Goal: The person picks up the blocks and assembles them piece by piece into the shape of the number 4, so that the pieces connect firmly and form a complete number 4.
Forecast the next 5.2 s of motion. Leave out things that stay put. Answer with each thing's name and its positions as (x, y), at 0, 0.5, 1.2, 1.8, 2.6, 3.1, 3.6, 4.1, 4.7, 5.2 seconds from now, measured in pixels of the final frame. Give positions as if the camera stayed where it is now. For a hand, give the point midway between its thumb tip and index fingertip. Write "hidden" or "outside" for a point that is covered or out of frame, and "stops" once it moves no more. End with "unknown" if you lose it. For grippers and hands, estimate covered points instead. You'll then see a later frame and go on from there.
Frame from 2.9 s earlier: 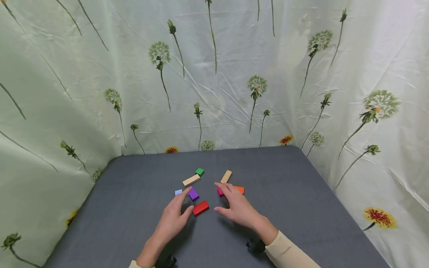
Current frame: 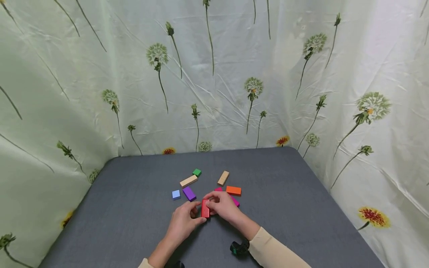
right hand: (202, 203) (205, 207) (205, 210) (205, 209) (205, 209) (213, 199) (223, 198) (224, 202) (225, 207) (225, 208)

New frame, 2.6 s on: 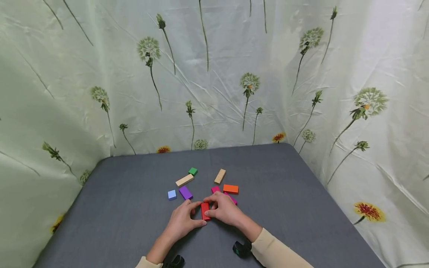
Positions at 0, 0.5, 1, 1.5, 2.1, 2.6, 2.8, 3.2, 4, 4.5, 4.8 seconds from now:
magenta rectangular block: (233, 199) (233, 199) (233, 199) (227, 200) (226, 203) (226, 203) (226, 203) (227, 204) (225, 201) (220, 197) (216, 196)
right hand: (202, 209) (210, 199) (219, 197) (221, 202) (222, 206) (222, 207) (223, 207) (223, 207) (221, 203) (217, 199) (212, 197)

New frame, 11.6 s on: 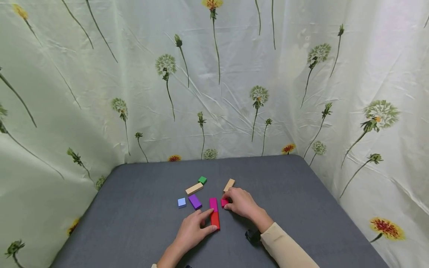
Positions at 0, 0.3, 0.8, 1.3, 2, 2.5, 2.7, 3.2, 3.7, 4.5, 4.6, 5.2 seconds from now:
small pink square block: (225, 203) (224, 203) (223, 200) (220, 197) (215, 192) (214, 193) stops
right hand: (221, 206) (221, 206) (220, 203) (216, 200) (212, 194) (210, 196) (210, 196) (209, 196) (209, 196) (209, 195) (209, 195) (213, 190)

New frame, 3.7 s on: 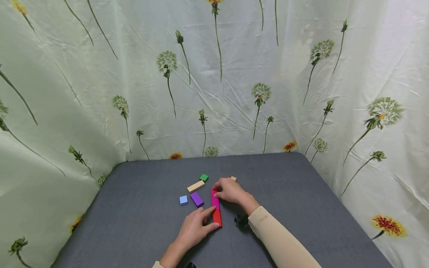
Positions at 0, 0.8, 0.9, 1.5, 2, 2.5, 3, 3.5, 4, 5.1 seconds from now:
orange rectangular block: hidden (241, 196) (241, 196) (241, 196) (241, 196) (241, 196) (239, 196) (239, 195) (237, 195) (228, 193)
right hand: (211, 194) (211, 193) (211, 193) (215, 188) (223, 187) (230, 192) (236, 197) (236, 197) (235, 198) (226, 194)

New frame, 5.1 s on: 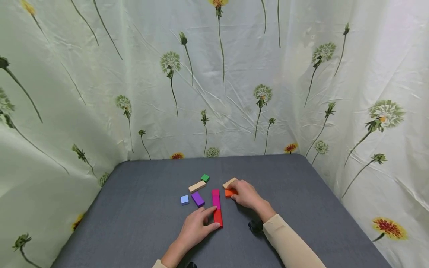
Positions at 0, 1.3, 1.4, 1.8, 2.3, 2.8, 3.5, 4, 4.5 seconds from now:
right hand: (228, 195) (222, 194) (222, 194) (221, 194) (221, 194) (224, 189) (229, 185) (232, 184) (232, 182)

